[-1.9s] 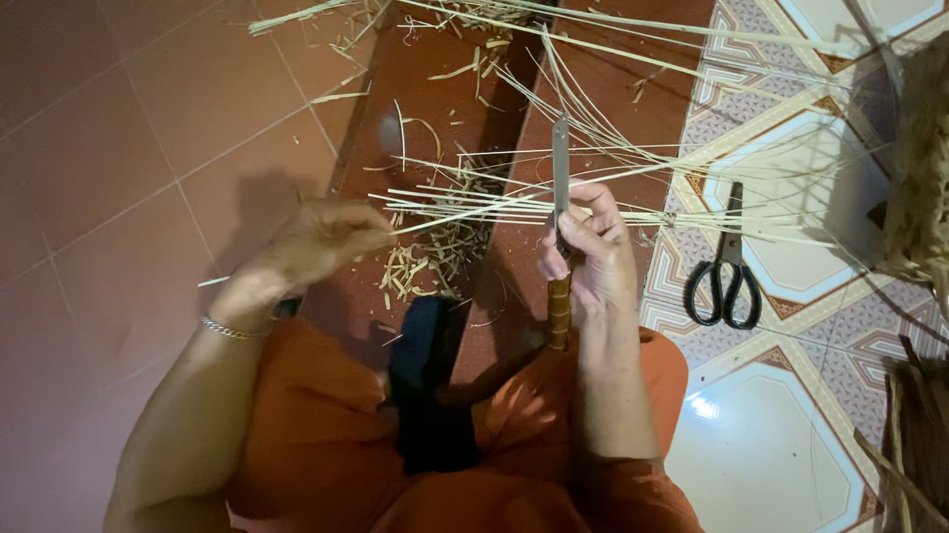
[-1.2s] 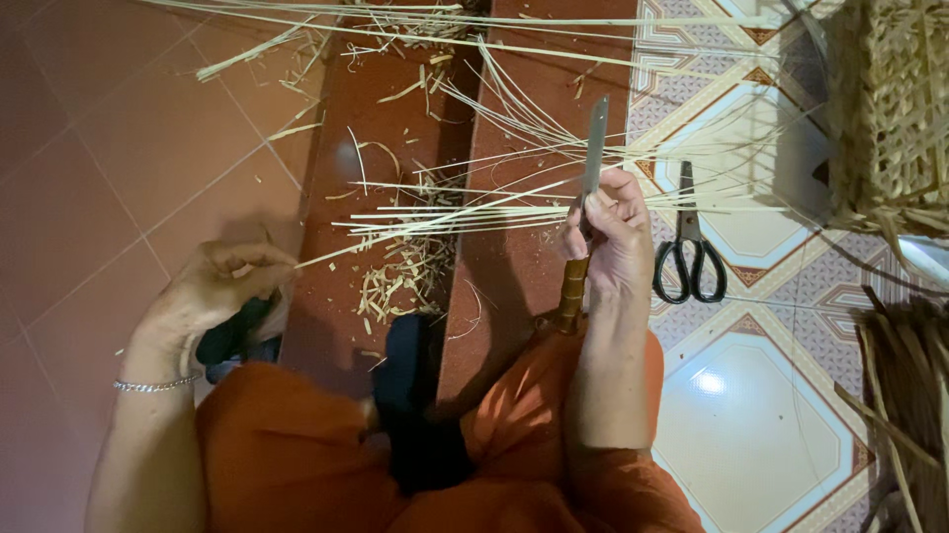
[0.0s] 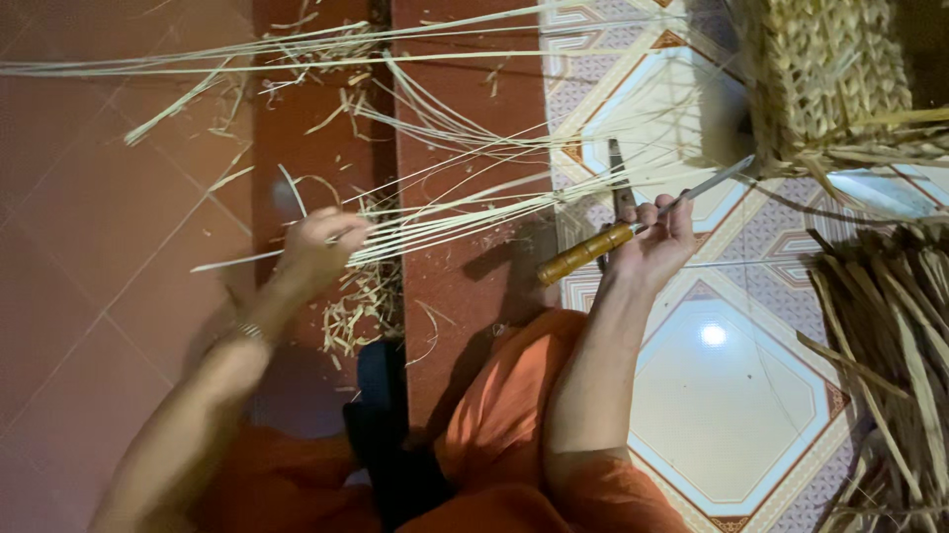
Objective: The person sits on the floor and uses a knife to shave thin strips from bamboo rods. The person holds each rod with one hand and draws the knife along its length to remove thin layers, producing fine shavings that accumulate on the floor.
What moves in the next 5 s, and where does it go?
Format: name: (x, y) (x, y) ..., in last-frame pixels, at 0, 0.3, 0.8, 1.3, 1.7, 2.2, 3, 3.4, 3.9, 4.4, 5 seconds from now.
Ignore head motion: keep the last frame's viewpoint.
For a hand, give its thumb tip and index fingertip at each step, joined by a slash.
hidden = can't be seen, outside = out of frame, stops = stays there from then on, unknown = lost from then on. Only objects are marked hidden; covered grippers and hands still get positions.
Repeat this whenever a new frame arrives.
knife with wooden handle: (641, 225) (638, 219) (644, 218) (648, 218) (654, 214) (643, 215) (436, 266) (508, 223) (539, 228) (471, 267) (426, 243)
thin bamboo strip: (371, 231) (474, 148) (498, 145) hidden hidden hidden hidden hidden hidden hidden hidden
thin bamboo strip: hidden hidden hidden hidden hidden (491, 204) (474, 171) (429, 167) (364, 193) (329, 114) (441, 157)
tied bundle of bamboo rods: (512, 209) (512, 209) (500, 211) (494, 205) (520, 213) (519, 216) (466, 255) stops
left hand: (366, 230)/(368, 225) (474, 149)/(479, 145) (470, 205)/(477, 201) (456, 216)/(468, 217) (517, 228)/(523, 231) (469, 205)/(471, 208) (349, 267)/(349, 264) (304, 258)/(308, 254) (222, 253)/(229, 251) (303, 222)/(306, 218) (336, 288)/(340, 281)
right hand: (692, 202)/(675, 206) (688, 197)/(674, 198) (689, 192)/(685, 183) (693, 191)/(687, 186) (703, 190)/(694, 187) (687, 178)/(680, 171) (432, 255)/(408, 231) (524, 182)/(511, 182) (557, 197)/(552, 195) (470, 208)/(447, 178) (414, 217)/(407, 205)

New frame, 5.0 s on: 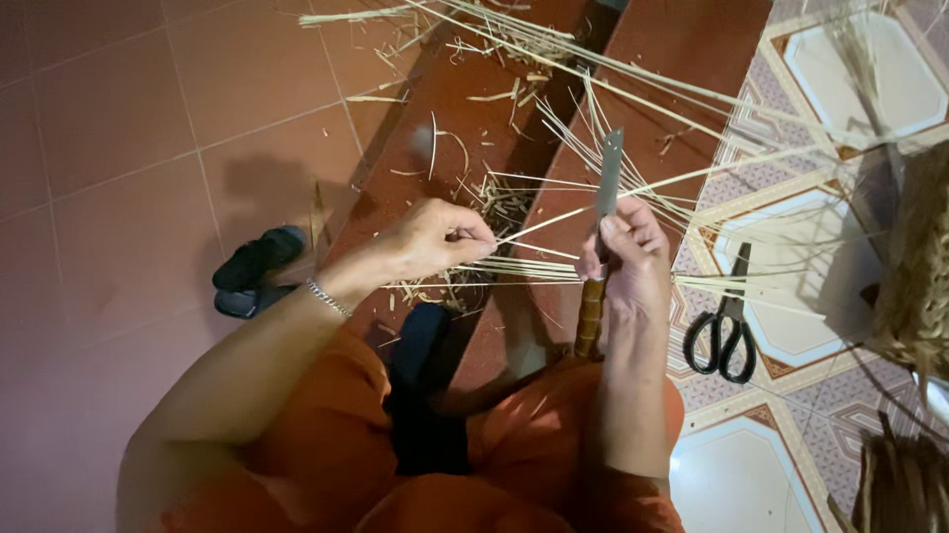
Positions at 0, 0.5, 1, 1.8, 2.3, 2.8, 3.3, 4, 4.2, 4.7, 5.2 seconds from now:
knife with wooden handle: (599, 247) (527, 269) (521, 276) (531, 274) (533, 270) (564, 256) (528, 274) (539, 267) (548, 263) (581, 254) (538, 262)
thin bamboo strip: (660, 184) (650, 162) (687, 162) (694, 157) (684, 153) (667, 177) (673, 173) (646, 174) (649, 179) (653, 195) (622, 198)
left hand: (491, 246)/(492, 242) (497, 250)/(490, 246) (495, 254)/(500, 244) (507, 269)/(507, 262) (505, 271)/(499, 267) (494, 278)/(492, 274) (503, 266)/(502, 261) (504, 278)/(501, 269) (499, 280)/(500, 269) (486, 284)/(487, 277) (504, 269)/(499, 268)
right hand: (603, 221)/(600, 208) (523, 252)/(524, 235) (516, 264)/(517, 244) (528, 263)/(529, 246) (533, 257)/(533, 243) (566, 242)/(569, 228) (523, 269)/(522, 252) (539, 256)/(538, 244) (550, 251)/(551, 243) (579, 239)/(584, 234) (536, 253)/(539, 244)

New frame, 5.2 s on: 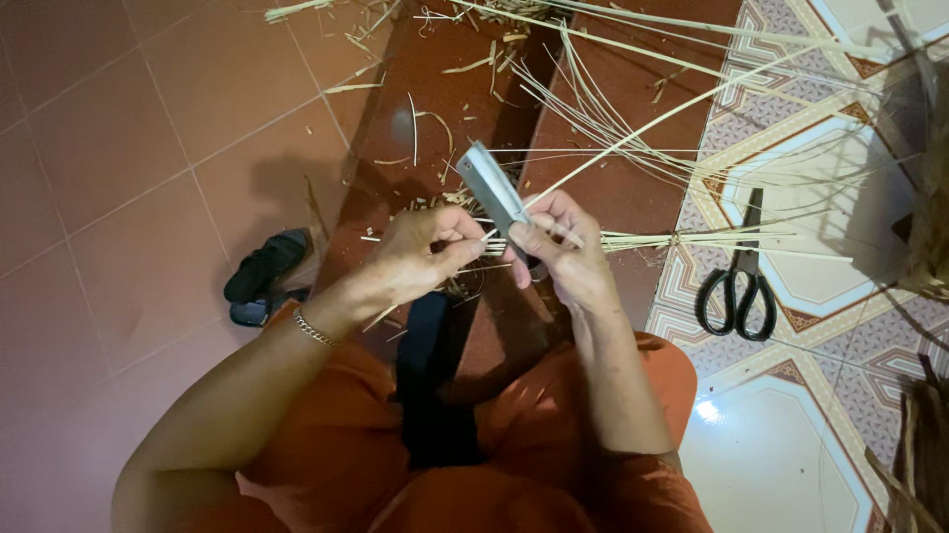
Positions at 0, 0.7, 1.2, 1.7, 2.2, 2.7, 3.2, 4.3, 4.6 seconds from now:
knife with wooden handle: (517, 237) (548, 227) (572, 216) (599, 208) (624, 211) (537, 211) (517, 229) (604, 207) (585, 210)
thin bamboo strip: (601, 157) (601, 163) (609, 168) (626, 169) (639, 182) (584, 170) (521, 200) (540, 214) (523, 207)
left hand: (482, 248)/(479, 247) (481, 260)/(476, 254) (473, 261)/(467, 261) (470, 265)/(462, 265) (453, 269)/(448, 267) (463, 229)/(464, 205) (483, 230)/(476, 228) (462, 250)/(454, 251) (461, 238)/(459, 234)
right hand: (513, 227)/(517, 218) (545, 210)/(551, 206) (574, 196)/(580, 193) (598, 187)/(602, 184) (622, 185)/(629, 188) (538, 192)/(544, 192) (514, 214)/(518, 208) (594, 181)/(597, 180) (590, 185)/(593, 176)

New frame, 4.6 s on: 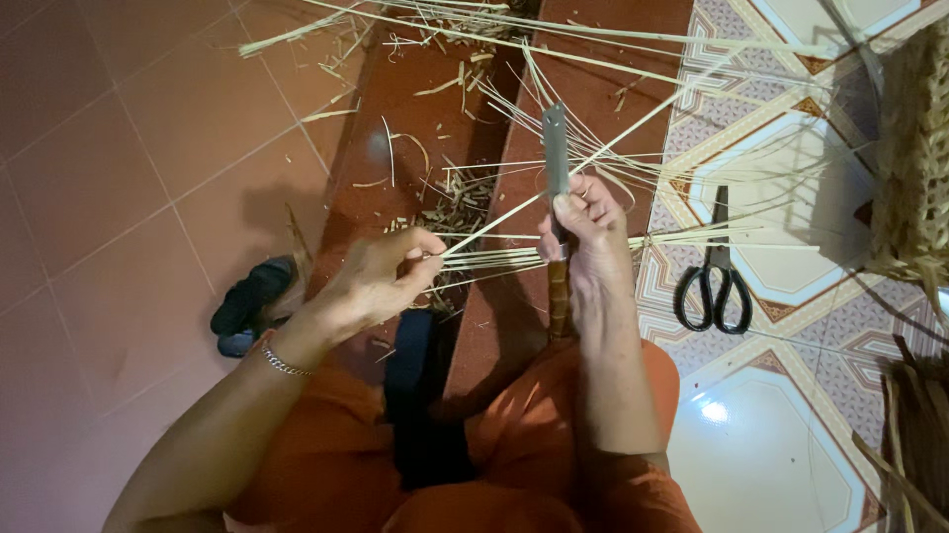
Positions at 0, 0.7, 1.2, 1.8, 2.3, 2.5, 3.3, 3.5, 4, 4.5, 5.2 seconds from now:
knife with wooden handle: (558, 222) (493, 253) (499, 249) (526, 234) (509, 238) (492, 243) (486, 244) (481, 241) (511, 247) (495, 247) (534, 251)
thin bamboo strip: (497, 224) (484, 228) (459, 256) (454, 267) (438, 263) (432, 271) (410, 284) (404, 287) (413, 271) (411, 260) (401, 263)
left hand: (438, 259)/(436, 254) (450, 258)/(447, 256) (451, 264)/(448, 262) (450, 272)/(446, 270) (443, 267)/(442, 261) (453, 260)/(452, 257) (449, 259)/(451, 264) (450, 255)/(452, 257) (443, 245)/(445, 244) (441, 243)/(442, 244) (436, 234)/(437, 237)
right hand: (560, 198)/(563, 189) (486, 243)/(488, 227) (494, 235)/(494, 225) (523, 216)/(525, 213) (505, 224)/(507, 217) (487, 236)/(488, 222) (485, 233)/(508, 212) (483, 231)/(518, 207) (478, 243)/(495, 201) (480, 240)/(491, 189) (523, 228)/(515, 192)

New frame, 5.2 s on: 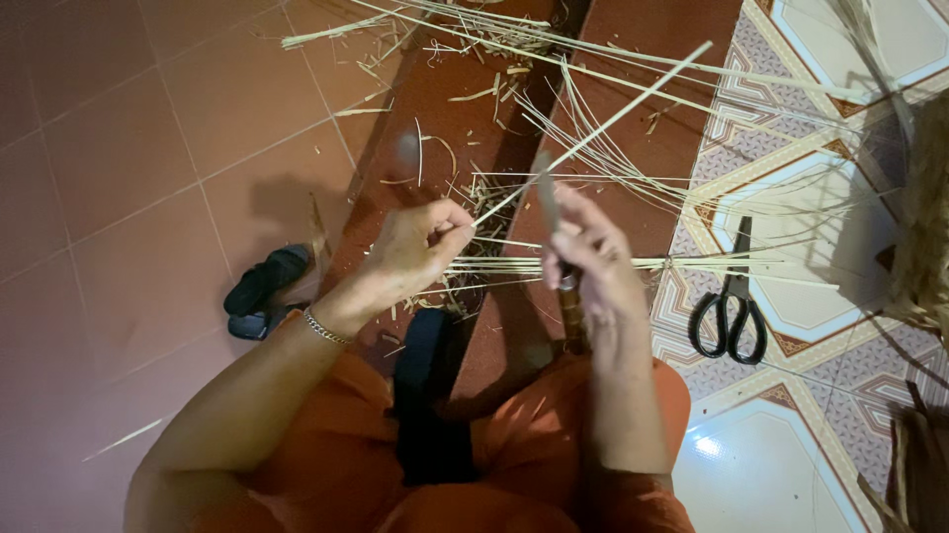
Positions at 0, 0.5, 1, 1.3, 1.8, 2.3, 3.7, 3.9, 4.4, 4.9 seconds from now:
knife with wooden handle: (562, 255) (513, 265) (513, 259) (518, 256) (546, 243) (585, 233) (527, 255) (531, 249) (520, 264) (522, 277)
thin bamboo strip: (430, 255) (420, 266) (417, 282) (416, 290) (391, 304) (381, 304) (399, 268) (408, 267) (430, 252) (449, 221)
left hand: (468, 229)/(467, 232) (476, 242)/(478, 238) (486, 249)/(483, 250) (488, 250)/(486, 252) (485, 260)/(482, 261) (475, 264)/(472, 267) (457, 229)/(459, 228) (466, 226)/(469, 228) (479, 218)/(484, 221) (492, 181)/(497, 179)
right hand: (554, 230)/(548, 195) (503, 252)/(503, 227) (503, 251)/(505, 230) (510, 244)/(513, 229) (540, 226)/(543, 216) (580, 209)/(588, 204) (523, 244)/(514, 193) (522, 236)/(520, 186) (519, 244)/(512, 193) (529, 248)/(518, 195)

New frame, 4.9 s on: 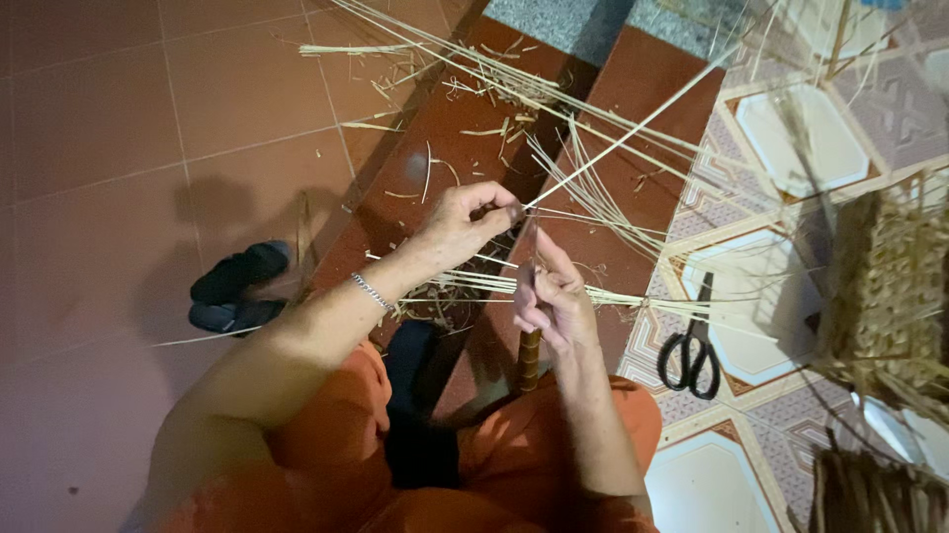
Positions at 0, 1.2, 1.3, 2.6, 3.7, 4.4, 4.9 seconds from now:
knife with wooden handle: (532, 303) (539, 388) (539, 390) (536, 385) (553, 377) (568, 374) (522, 392)
thin bamboo strip: (467, 246) (370, 266) (445, 300) (587, 326) (565, 347) (478, 383) (485, 379)
left hand: (513, 216)/(516, 215) (406, 266)/(411, 261) (436, 299)/(441, 295) (506, 359)/(510, 353) (464, 391)/(468, 390) (413, 412)/(418, 413) (483, 385)/(486, 385)
right hand: (542, 278)/(536, 231) (542, 372)/(545, 301) (545, 364)/(544, 307) (534, 368)/(539, 351) (551, 367)/(560, 354) (568, 358)/(579, 348) (521, 381)/(527, 366)

